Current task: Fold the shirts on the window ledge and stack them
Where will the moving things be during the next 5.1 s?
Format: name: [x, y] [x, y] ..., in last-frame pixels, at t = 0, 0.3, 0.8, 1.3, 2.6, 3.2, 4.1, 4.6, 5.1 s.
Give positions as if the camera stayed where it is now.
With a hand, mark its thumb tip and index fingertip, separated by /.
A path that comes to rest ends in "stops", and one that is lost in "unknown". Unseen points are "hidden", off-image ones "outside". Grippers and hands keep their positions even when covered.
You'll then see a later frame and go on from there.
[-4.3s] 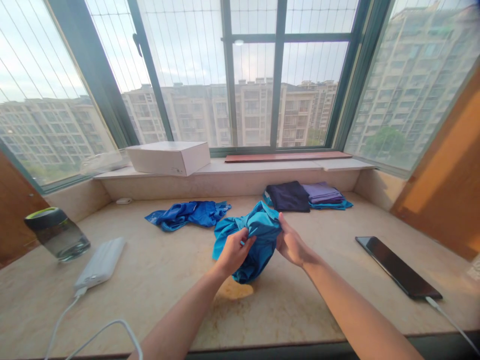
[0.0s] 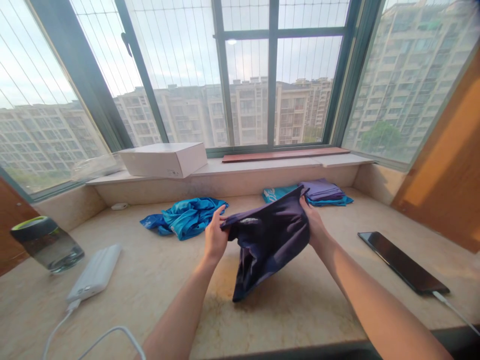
dark navy shirt: [266, 240] [264, 249] [254, 240] [261, 239] [258, 234] [260, 228] [207, 209] [185, 218] [185, 218]
left hand: [231, 223]/[225, 207] [249, 234]/[250, 218] [245, 232]/[249, 231] [216, 217]/[211, 208] [234, 232]/[231, 222] [214, 217]/[216, 219] [197, 207]/[204, 202] [226, 219]/[225, 222] [232, 223]/[230, 235]
right hand: [301, 195]/[291, 198] [282, 208]/[284, 201] [280, 212]/[277, 210] [294, 211]/[293, 203] [263, 242]/[261, 237] [293, 207]/[290, 210] [255, 251]/[247, 248] [280, 218]/[278, 211] unknown

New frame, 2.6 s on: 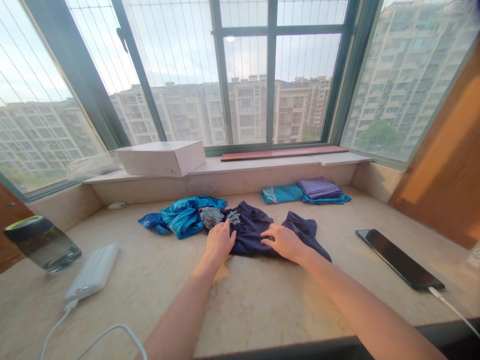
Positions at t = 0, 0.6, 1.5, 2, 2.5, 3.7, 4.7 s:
dark navy shirt: [257, 232] [258, 226] [210, 206] [187, 213] stops
lavender shirt: [319, 187] [319, 187] [319, 187] [319, 187] hidden [260, 223] [247, 251]
left hand: [233, 231]/[230, 220] [213, 216]/[215, 218] [195, 206]/[202, 201] [224, 218]/[224, 220] [231, 222]/[229, 234] [263, 240]/[260, 222] [228, 216]/[250, 225]
right hand: [262, 240]/[260, 235] [292, 205]/[289, 208] [254, 249]/[246, 247] [279, 216]/[277, 210] unknown

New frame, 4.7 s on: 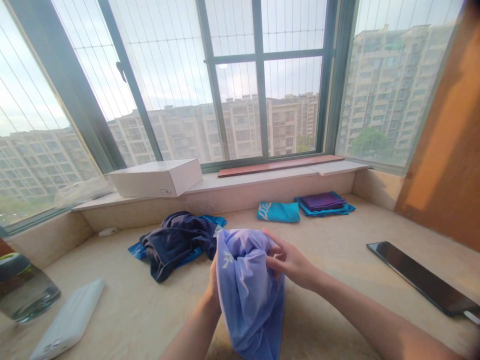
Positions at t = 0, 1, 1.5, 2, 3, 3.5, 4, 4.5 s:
lavender shirt: [250, 285] [259, 273] [266, 264] [271, 279] [234, 249] [237, 263] [208, 245] [184, 231]
left hand: [227, 240]/[252, 248] [239, 239]/[243, 248] [252, 249]/[255, 250] [267, 270]/[265, 271] [183, 230]/[181, 228] [259, 272]/[253, 251] unknown
right hand: [264, 261]/[259, 262] [290, 221]/[288, 214] [286, 235]/[277, 235] [271, 280]/[249, 261] [311, 211]/[304, 213] [262, 264]/[254, 260] [390, 260]/[398, 244] [392, 262]/[406, 257]

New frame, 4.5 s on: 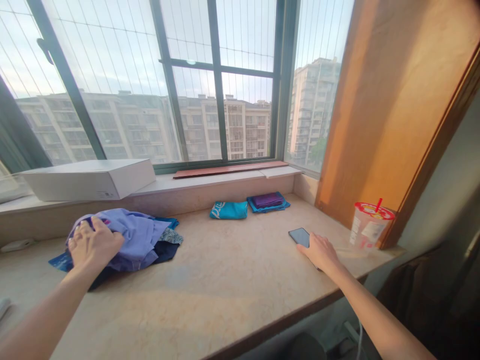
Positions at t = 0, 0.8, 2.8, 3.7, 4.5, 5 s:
lavender shirt: [127, 238] [117, 244] stops
turquoise shirt with white lettering: [229, 210] hidden [217, 235] [212, 241] stops
right hand: [301, 245]/[310, 240] [247, 222]/[245, 214] [332, 229]/[318, 232] [331, 232]/[317, 236] [331, 227]/[320, 233] [300, 221]/[295, 223]

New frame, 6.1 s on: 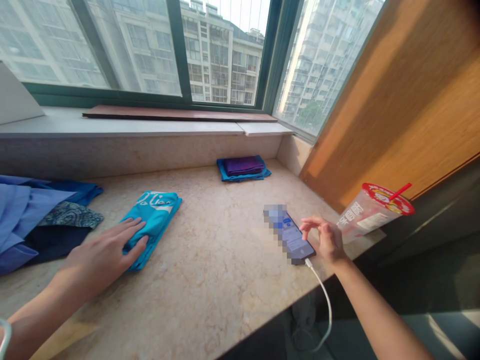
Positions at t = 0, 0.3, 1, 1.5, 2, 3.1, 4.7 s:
turquoise shirt with white lettering: [151, 224] [150, 224] [140, 236] [148, 249] [139, 241] [133, 237] [9, 192]
left hand: [143, 239]/[142, 225] [148, 241]/[144, 226] [96, 213]/[127, 212] [122, 225]/[127, 227] [89, 222]/[114, 225] [34, 216]/[59, 211] outside
right hand: [324, 225]/[303, 223] [319, 224]/[298, 226] [134, 245]/[147, 226] [178, 195]/[181, 214] [149, 225]/[149, 214] [168, 230]/[168, 206] [150, 241]/[137, 237]

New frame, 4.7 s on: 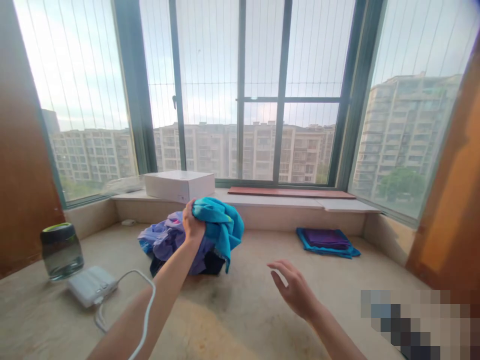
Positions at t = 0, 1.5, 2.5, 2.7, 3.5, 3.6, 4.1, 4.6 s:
turquoise shirt with white lettering: [219, 225] [185, 228] stops
dark purple shirt: [326, 238] hidden [262, 278] [266, 283] [251, 272] [255, 271] [264, 267] [254, 272]
bright blue folded shirt: [328, 250] hidden [226, 251] stops
left hand: [204, 214]/[201, 204] [236, 277]/[238, 273] [258, 297]/[257, 264] [252, 292]/[255, 267] [248, 259]/[252, 253] [259, 269]/[256, 260] [243, 253]/[247, 255] [237, 252]/[242, 256]

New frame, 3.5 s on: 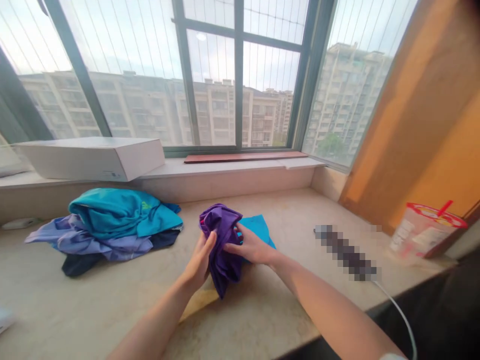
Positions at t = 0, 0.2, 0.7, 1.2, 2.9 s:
dark purple shirt: [222, 243] [227, 239] [236, 233] [223, 241] [218, 249]
left hand: [217, 230]/[221, 223] [230, 237]/[226, 228] [211, 226]/[215, 226] [203, 225]/[209, 228] unknown
right hand: [222, 245]/[223, 227] [231, 230]/[228, 230] [267, 198]/[258, 203] [239, 236]/[237, 225] [222, 254]/[214, 254]

